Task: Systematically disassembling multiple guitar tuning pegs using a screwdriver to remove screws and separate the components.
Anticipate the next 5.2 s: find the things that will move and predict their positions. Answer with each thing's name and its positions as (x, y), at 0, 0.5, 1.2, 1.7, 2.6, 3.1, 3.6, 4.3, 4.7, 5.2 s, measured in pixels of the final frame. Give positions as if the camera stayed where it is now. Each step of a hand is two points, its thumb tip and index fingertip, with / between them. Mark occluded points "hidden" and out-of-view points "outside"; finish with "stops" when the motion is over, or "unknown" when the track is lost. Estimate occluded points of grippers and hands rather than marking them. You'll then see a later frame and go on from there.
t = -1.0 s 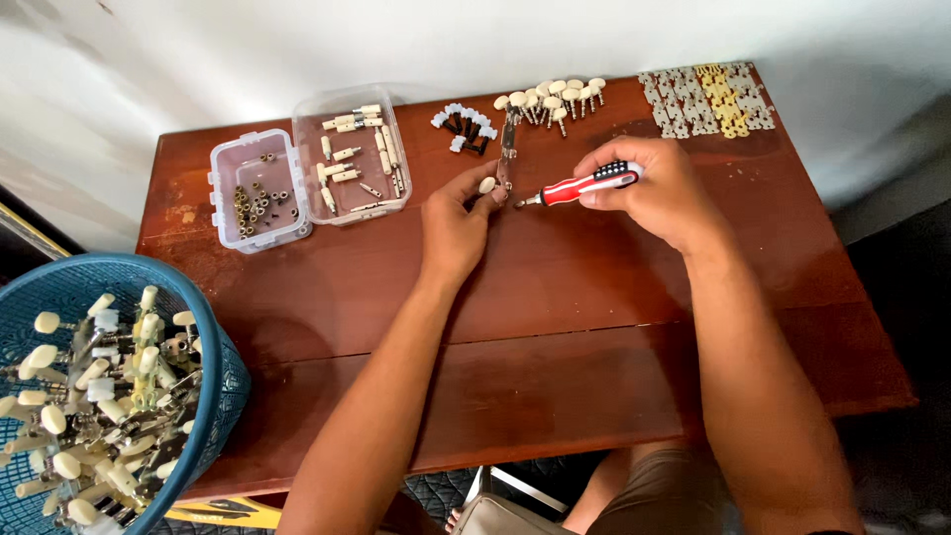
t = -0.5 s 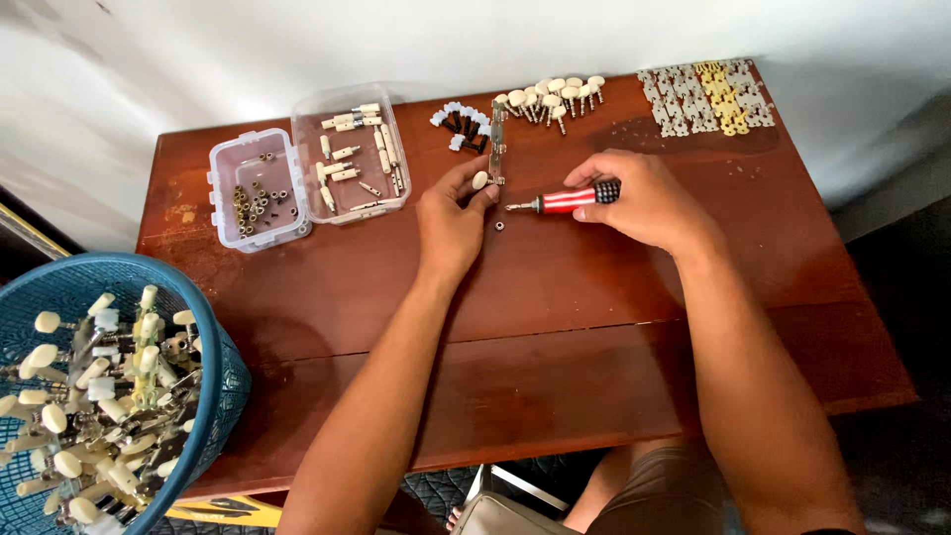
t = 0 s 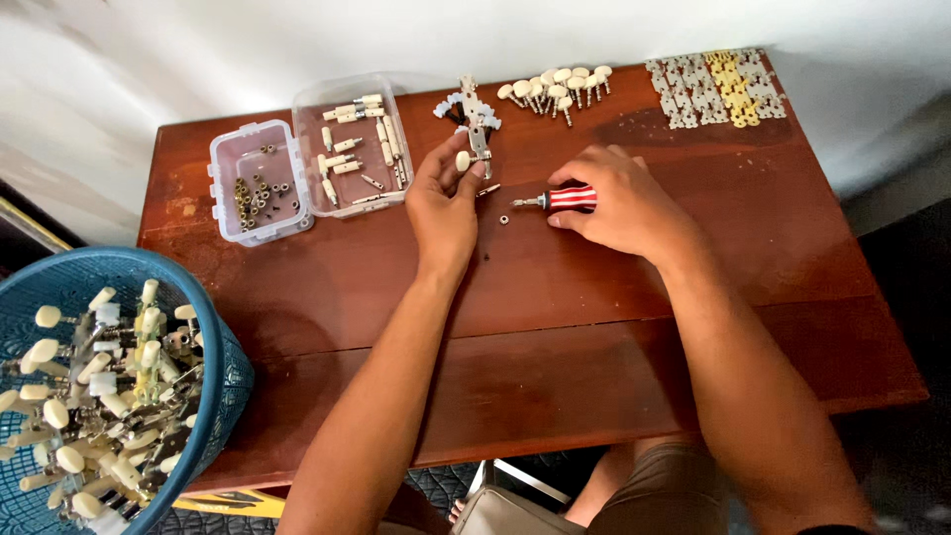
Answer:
stars-and-stripes screwdriver: (574, 198) (554, 200) stops
small round tuner gear: (504, 218) (518, 199) (543, 163) (555, 160) hidden hidden hidden hidden hidden hidden
tiny dark screw: (486, 257) (486, 257) (486, 257) (486, 257) (486, 257) (486, 257) (504, 216) (537, 139) (572, 104) hidden
left hand: (479, 165)/(459, 129) (473, 163)/(454, 130) (482, 166)/(467, 133) (484, 166)/(470, 133) (439, 168)/(419, 129) (426, 165)/(408, 121) (466, 151)/(455, 124) (473, 155)/(464, 128) (477, 153)/(469, 127) (469, 166)/(455, 136)
right hand: (557, 223)/(557, 187) (509, 224)/(518, 214) (558, 168)/(541, 148) (560, 155)/(543, 158) (304, 195)/(299, 180) (334, 153)/(327, 138) (491, 257)/(490, 242) (537, 136)/(534, 122) (580, 88)/(565, 104) (325, 193)/(322, 175)

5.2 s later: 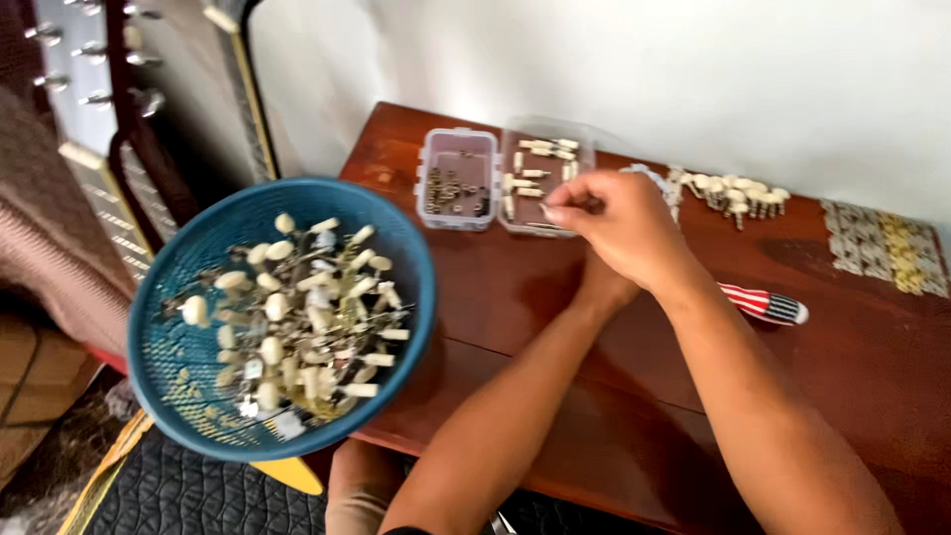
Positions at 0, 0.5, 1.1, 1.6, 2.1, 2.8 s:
metal string post: hidden hidden hidden (735, 220) (716, 216) (633, 194)
left hand: (637, 234)/(635, 205) (669, 235)/(657, 212) (650, 217)/(651, 200) (653, 223)/(653, 206) (662, 226)/(661, 209) (658, 239)/(663, 222)
right hand: (548, 216)/(550, 201) (584, 169)/(586, 150) (657, 265)/(663, 256) (745, 214)/(738, 205) (727, 211)/(724, 207) (647, 176)/(631, 204)

